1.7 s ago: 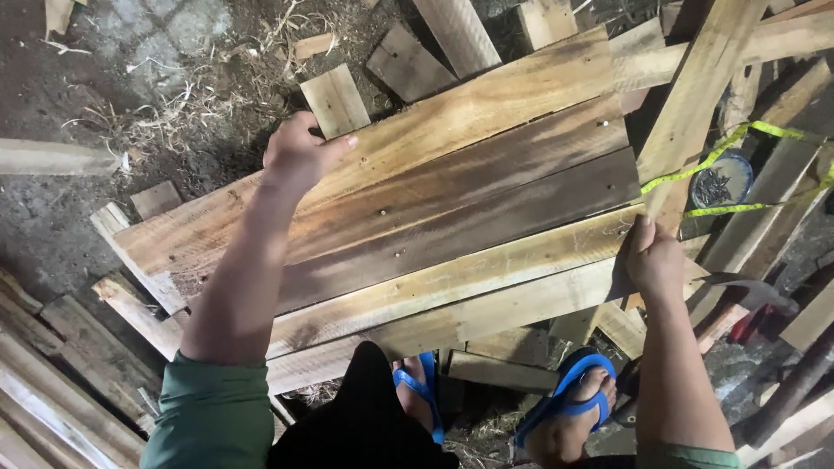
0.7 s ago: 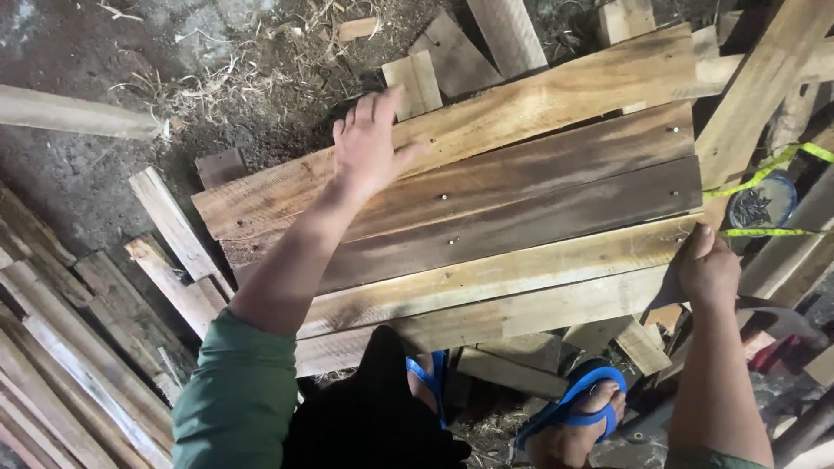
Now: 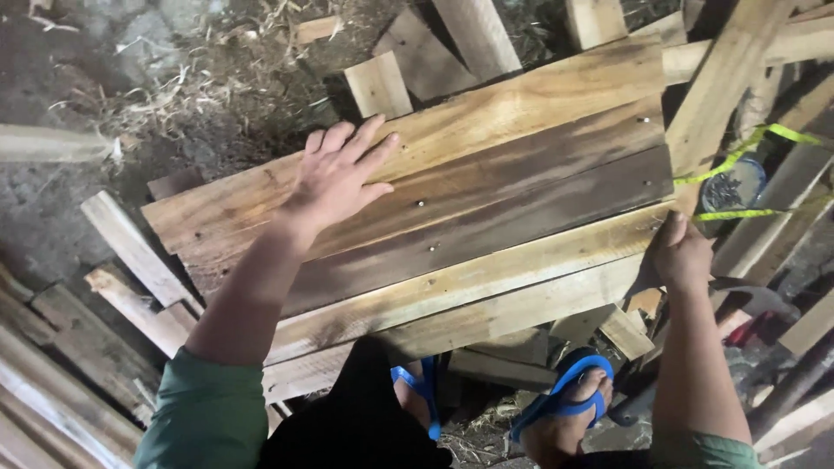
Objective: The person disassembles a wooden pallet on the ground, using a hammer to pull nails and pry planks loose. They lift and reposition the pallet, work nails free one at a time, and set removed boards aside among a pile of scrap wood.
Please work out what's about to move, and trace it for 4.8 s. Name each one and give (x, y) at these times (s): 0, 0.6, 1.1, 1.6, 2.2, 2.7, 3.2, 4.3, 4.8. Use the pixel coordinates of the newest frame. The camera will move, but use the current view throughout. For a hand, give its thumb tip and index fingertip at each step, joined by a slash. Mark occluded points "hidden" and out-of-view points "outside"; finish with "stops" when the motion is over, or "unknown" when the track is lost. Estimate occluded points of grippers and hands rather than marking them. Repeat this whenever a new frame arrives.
wooden plank pallet panel: (427, 224) (423, 227) (432, 242) stops
claw hammer: (734, 322) (734, 322) (734, 322) (740, 330) (797, 322) (485, 207) (462, 203) (462, 199) (454, 200)
left hand: (388, 188)/(395, 134) (387, 185)/(392, 139) (394, 183)/(403, 138) (398, 194)/(412, 144) (398, 199)/(412, 150) (403, 202)/(406, 162) (400, 204)/(406, 154) (397, 182)/(403, 165) (391, 148)/(371, 154)
right hand: (676, 216)/(672, 229) (670, 216)/(664, 221) (715, 248)/(716, 253) (719, 329)/(727, 344) (786, 325)/(776, 329) (511, 219)/(529, 219) (493, 219)/(506, 219) (481, 218)/(500, 218) (490, 212)/(500, 205)

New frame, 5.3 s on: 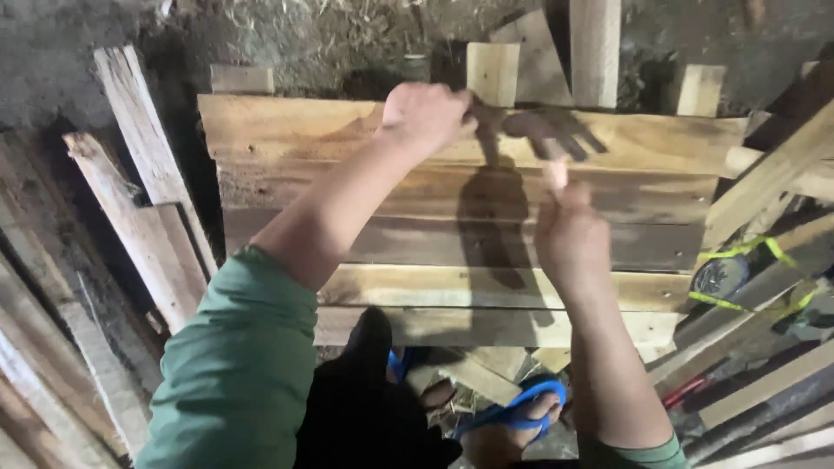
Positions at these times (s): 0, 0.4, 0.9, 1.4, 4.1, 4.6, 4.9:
wooden plank pallet panel: (467, 221) (467, 221) (477, 220) (480, 213) (381, 280) (353, 290) (358, 227)
claw hammer: (556, 172) (576, 185) (744, 372) (710, 394) (739, 335) stops
left hand: (463, 112)/(447, 103) (480, 104)/(450, 100) (498, 95)/(451, 94) (493, 116)/(450, 115) unknown
right hand: (551, 198)/(566, 191) (573, 224)/(575, 220) (736, 372)/(731, 390) (700, 395)/(695, 406) (564, 200)/(536, 185) (551, 177)/(533, 178) (599, 172)/(583, 185)

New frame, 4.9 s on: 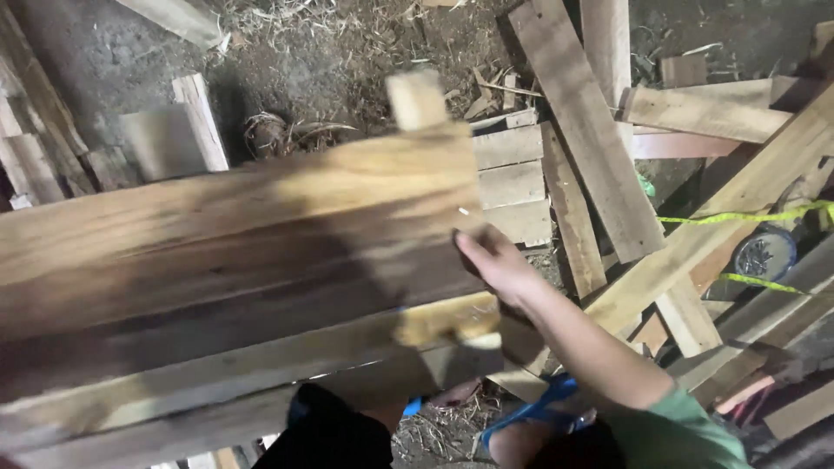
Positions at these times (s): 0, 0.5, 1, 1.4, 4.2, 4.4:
wooden plank pallet panel: (215, 302) (308, 267) (309, 263) (314, 268) (328, 259) (328, 259)
right hand: (452, 237)/(460, 244) (482, 247)/(502, 253) (483, 240)/(519, 240) (520, 268)/(554, 247) outside outside

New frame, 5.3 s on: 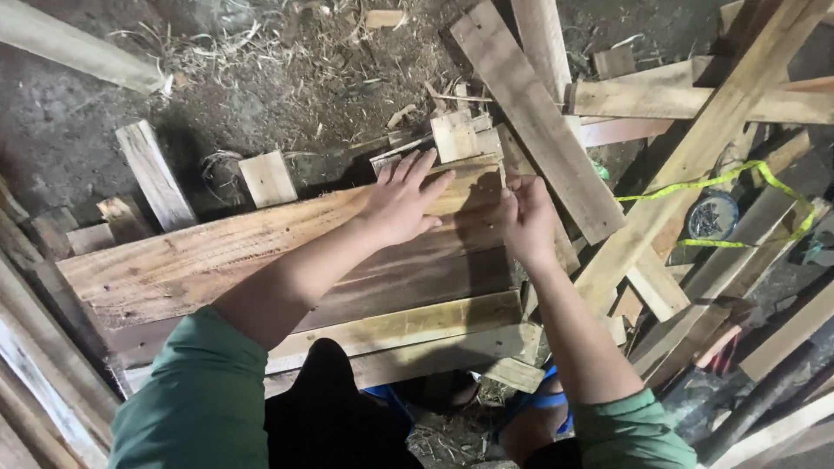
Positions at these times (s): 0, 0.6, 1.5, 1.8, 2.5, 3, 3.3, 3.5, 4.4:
claw hammer: (710, 354) (710, 354) (710, 354) (710, 354) (710, 354) (726, 330) (722, 335) (733, 331) (531, 240)
left hand: (438, 222)/(453, 174) (440, 215)/(451, 175) (436, 217)/(448, 175) (461, 183)/(464, 183) (465, 180)/(473, 181) (474, 175)/(480, 180) (470, 177)/(472, 175) (468, 178)/(470, 173) (471, 175)/(464, 179)
right hand: (507, 194)/(509, 187) (506, 183)/(510, 182) (472, 176)/(474, 172) (477, 181)/(474, 175) (495, 191)/(494, 178) (755, 319)/(769, 322) (741, 328)/(723, 338) (742, 320)/(722, 344) (509, 244)/(525, 237)

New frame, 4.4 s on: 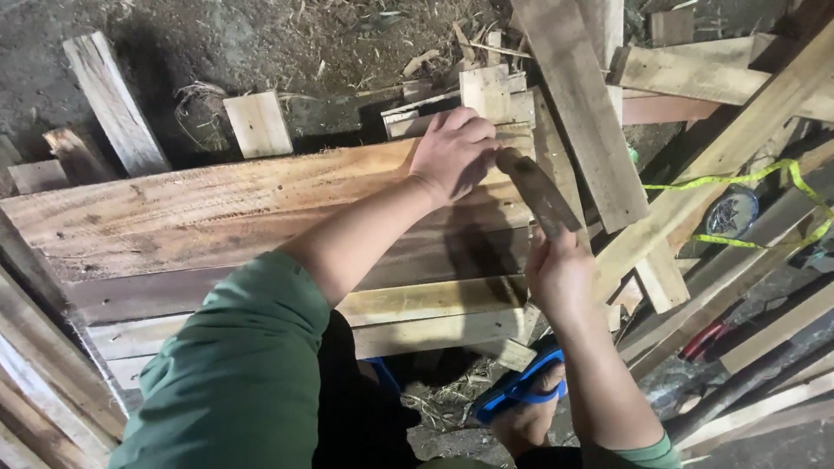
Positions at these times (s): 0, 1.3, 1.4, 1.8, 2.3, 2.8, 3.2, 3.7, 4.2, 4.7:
claw hammer: (553, 228) (581, 215) (565, 212) (551, 210) (552, 218) (570, 217) (563, 222) (559, 212) (549, 218) (566, 222)
right hand: (535, 233)/(552, 226) (575, 223)/(571, 211) (559, 222)/(555, 218) (545, 219)/(549, 218) (539, 227)/(540, 232) (554, 223)/(551, 229) (544, 223)/(546, 220) (540, 224)/(548, 219) (526, 250)/(531, 252) (553, 230)/(551, 230)

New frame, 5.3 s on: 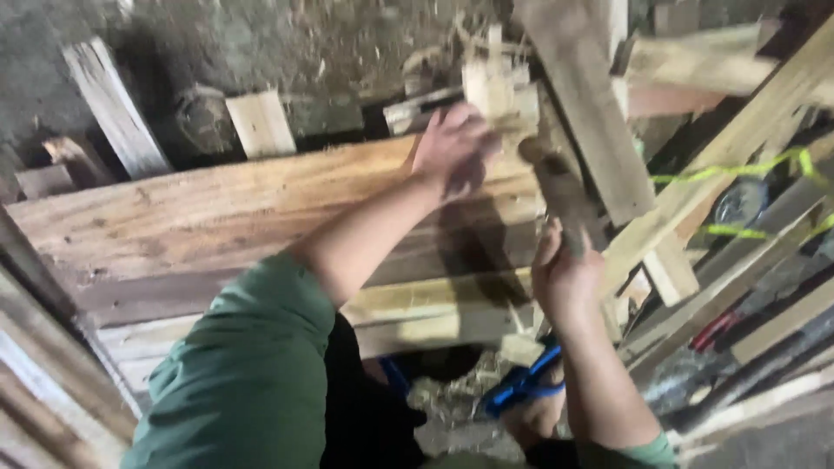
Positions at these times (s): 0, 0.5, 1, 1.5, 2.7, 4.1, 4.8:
claw hammer: (563, 215) (541, 221) (546, 221) (568, 219) (561, 222) (578, 264) (580, 273)
left hand: (483, 162)/(486, 150) (495, 149)/(489, 153) (490, 157)/(486, 151) (488, 155)/(489, 148) (502, 145)/(491, 147) stops
right hand: (552, 230)/(548, 239) (519, 224)/(534, 238) (519, 248)/(533, 252) (552, 224)/(557, 219) (547, 225)/(548, 220) (613, 233)/(577, 241) (628, 246)/(592, 248)

